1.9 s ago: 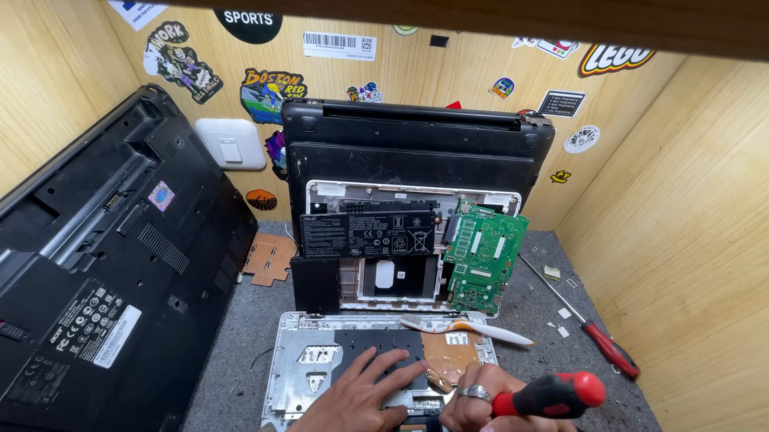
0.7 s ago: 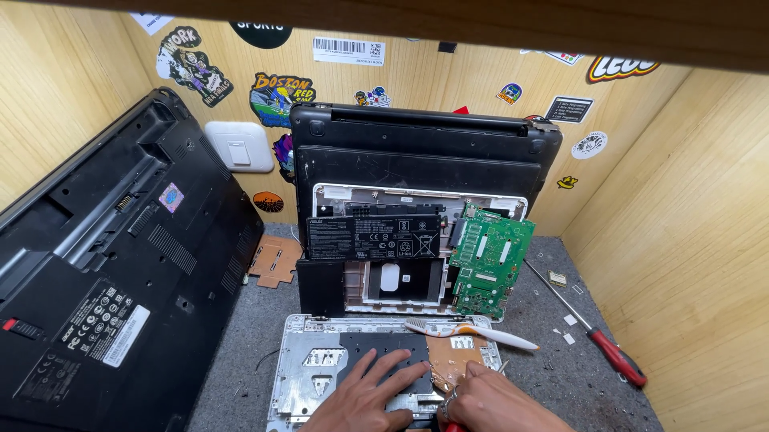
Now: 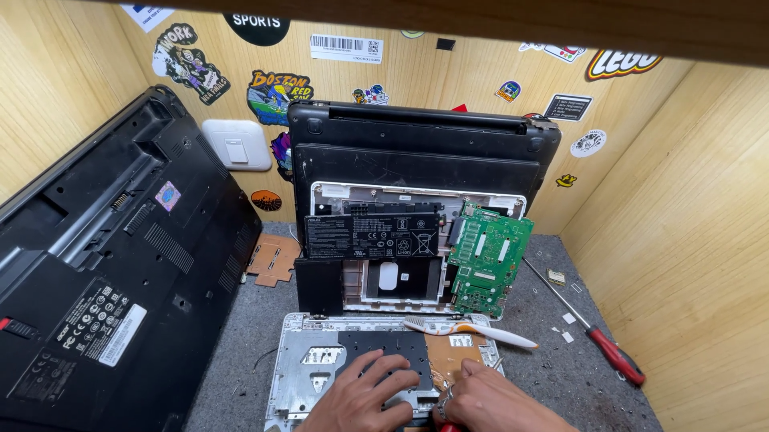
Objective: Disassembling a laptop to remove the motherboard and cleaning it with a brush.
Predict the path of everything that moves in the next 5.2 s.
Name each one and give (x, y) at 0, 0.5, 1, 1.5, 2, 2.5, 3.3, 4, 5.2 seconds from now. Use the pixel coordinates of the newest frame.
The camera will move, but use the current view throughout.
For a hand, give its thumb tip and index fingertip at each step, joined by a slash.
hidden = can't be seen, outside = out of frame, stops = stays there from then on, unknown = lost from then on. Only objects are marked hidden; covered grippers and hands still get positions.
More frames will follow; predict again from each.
red and black screwdriver: (449, 427) (446, 426) (442, 425) (469, 399) (462, 382) (457, 381) (424, 381) (439, 408) (440, 378)
left hand: (423, 421)/(404, 411) (423, 415)/(401, 411) (422, 420)/(406, 407) (419, 415)/(402, 403) (420, 416)/(401, 406) (411, 397)/(390, 399) (355, 422)/(372, 373) (349, 420)/(367, 374) (363, 413)/(376, 367)
right hand: outside/(464, 427) outside/(471, 426) (419, 411)/(427, 422) (416, 422)/(433, 425) (412, 400)/(434, 416) (401, 413)/(423, 420) (365, 419)/(383, 422) (405, 387)/(400, 378) (393, 429)/(408, 431)

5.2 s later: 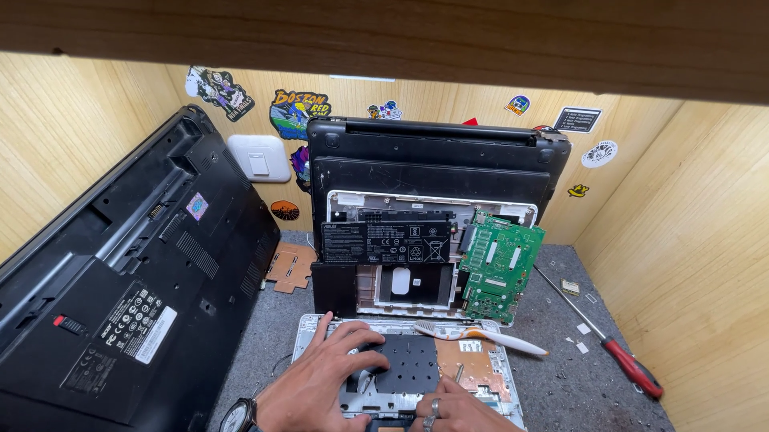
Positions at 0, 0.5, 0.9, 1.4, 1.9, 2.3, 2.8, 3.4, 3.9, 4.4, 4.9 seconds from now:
red and black screwdriver: (454, 384) (456, 383) (451, 382) (465, 401) (541, 367) (492, 387) (456, 377) (485, 378) (514, 328) (460, 322) (445, 342)
left hand: (379, 414)/(391, 370) (380, 414)/(392, 370) (379, 412)/(391, 369) (376, 413)/(389, 370) outside (406, 427)/(409, 426) (382, 408)/(399, 399) (394, 416)/(395, 417) (391, 415)/(394, 408) (393, 413)/(394, 410) (399, 412)/(390, 396)
right hand: outside outside outside/(384, 431) (474, 370)/(457, 379) (554, 371)/(553, 376) (496, 381)/(462, 385) (401, 428)/(397, 424) (483, 362)/(477, 360) (495, 334)/(487, 353) (475, 345)/(456, 322) (441, 416)/(427, 411)

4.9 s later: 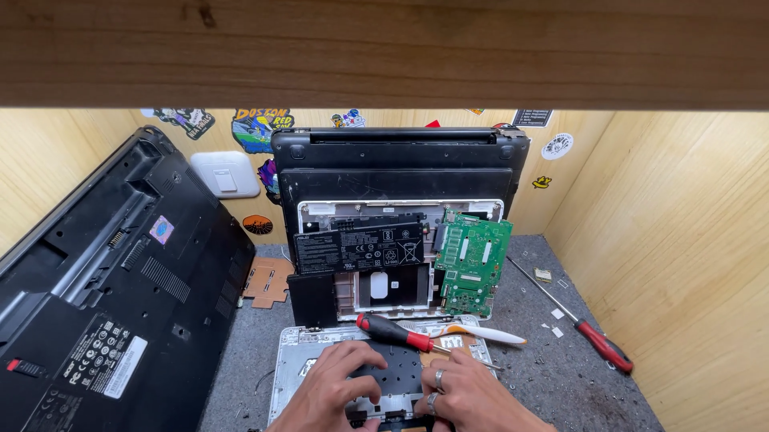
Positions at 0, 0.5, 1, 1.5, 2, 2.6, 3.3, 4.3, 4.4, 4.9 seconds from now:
red and black screwdriver: (421, 343) (421, 343) (421, 343) (421, 343) (421, 343) (421, 343) (421, 343) (431, 368) (426, 369) (425, 356)
laptop touchpad module: (404, 427) hidden hidden hidden hidden hidden hidden (344, 340) (339, 344) (269, 372)
left hand: (386, 419)/(375, 405) (389, 419)/(375, 402) (391, 418)/(376, 404) (392, 416)/(374, 401) (391, 417)/(376, 405) (389, 421)/(386, 425) outside (317, 325)/(317, 325) (313, 327)/(313, 327) (298, 320)/(315, 343)
right hand: (428, 418)/(414, 415) (430, 418)/(423, 420) (415, 411)/(423, 418) (421, 407)/(435, 408) (415, 421)/(425, 417) (427, 405)/(429, 414) (412, 430)/outside (439, 355)/(444, 341) (428, 369)/(434, 351) (435, 360)/(437, 349)

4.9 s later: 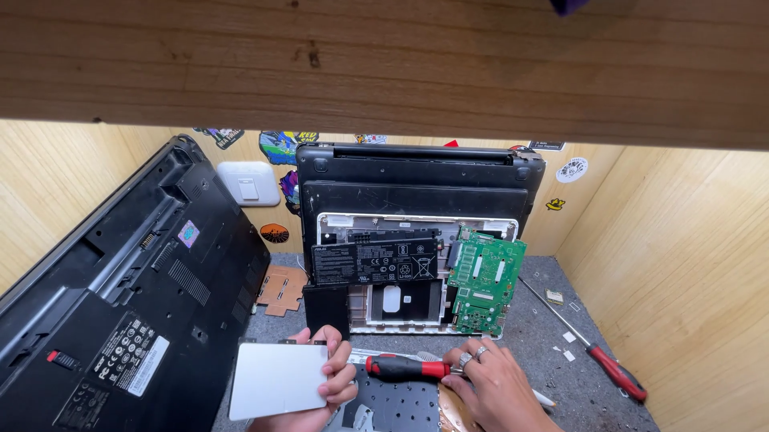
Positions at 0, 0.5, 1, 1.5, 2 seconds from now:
red and black screwdriver: (435, 371) (445, 353) (429, 350) (427, 342) (421, 342)
white and orange toothbrush: (535, 395) (498, 375) (466, 358) (468, 340) (471, 343)
laptop touchpad module: (280, 379) (298, 398) (300, 397) (313, 390) (317, 383)
left hand: (310, 328)/(326, 352) (313, 347)/(332, 356) (314, 358)/(327, 358) (317, 362)/(330, 361) (321, 365)/(330, 362)
right hand: (443, 376)/(445, 365) (465, 362)/(474, 352) (462, 364)/(453, 353) (461, 344)/(465, 344) (471, 346)/(466, 347)

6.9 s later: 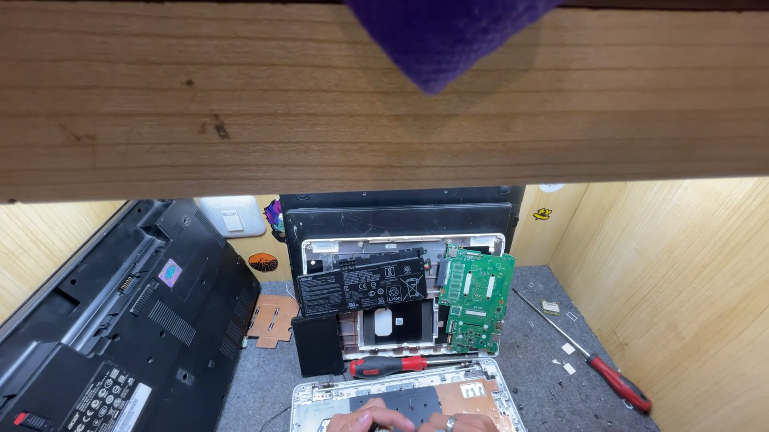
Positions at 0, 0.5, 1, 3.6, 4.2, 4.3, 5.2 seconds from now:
white and orange toothbrush: hidden hidden outside (422, 431) (393, 424) (397, 417) outside
left hand: (372, 407)/(407, 422) (380, 408)/(411, 429) (391, 416)/outside (398, 431)/outside (374, 409)/(372, 413) (370, 406)/(373, 406) (373, 421)/(384, 408)

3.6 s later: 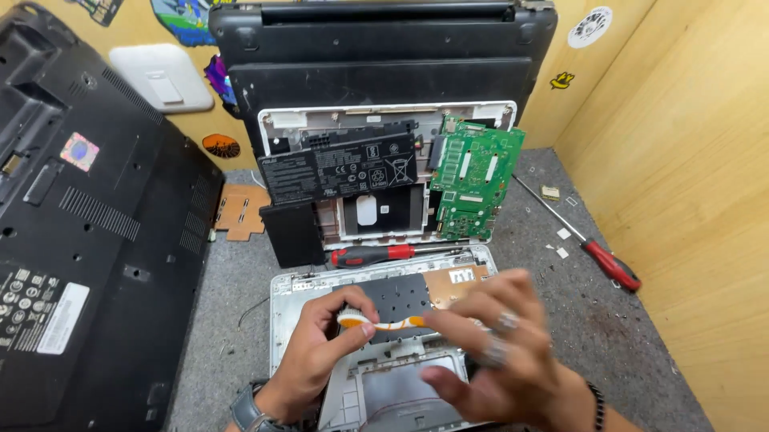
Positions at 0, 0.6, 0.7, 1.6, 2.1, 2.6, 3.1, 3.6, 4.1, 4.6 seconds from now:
white and orange toothbrush: (402, 323) (372, 316) (376, 309) (372, 384) (390, 338) (385, 379) (403, 341) (411, 330) (392, 357) (422, 314)
laptop touchpad module: (342, 382) (334, 368) (334, 369) (339, 368) (347, 373) (346, 371) (348, 368) (348, 364) (345, 341) (345, 351)
left hand: (376, 324)/(375, 328) (350, 304)/(349, 307) (345, 301)/(350, 300) (348, 316)/(361, 302) (339, 275)/(388, 300) (320, 269)/(384, 305) (326, 265)/(382, 303) (327, 265)/(382, 301) (320, 248)/(379, 280) (319, 263)/(376, 291)
right hand: (442, 380)/(443, 326) (407, 330)/(389, 307) (412, 319)/(395, 302) (404, 360)/(378, 356) (410, 342)/(404, 331) (400, 369)/(399, 356) (415, 343)/(416, 335) (428, 327)/(427, 322) (410, 339)/(413, 332) (432, 311)/(437, 307)

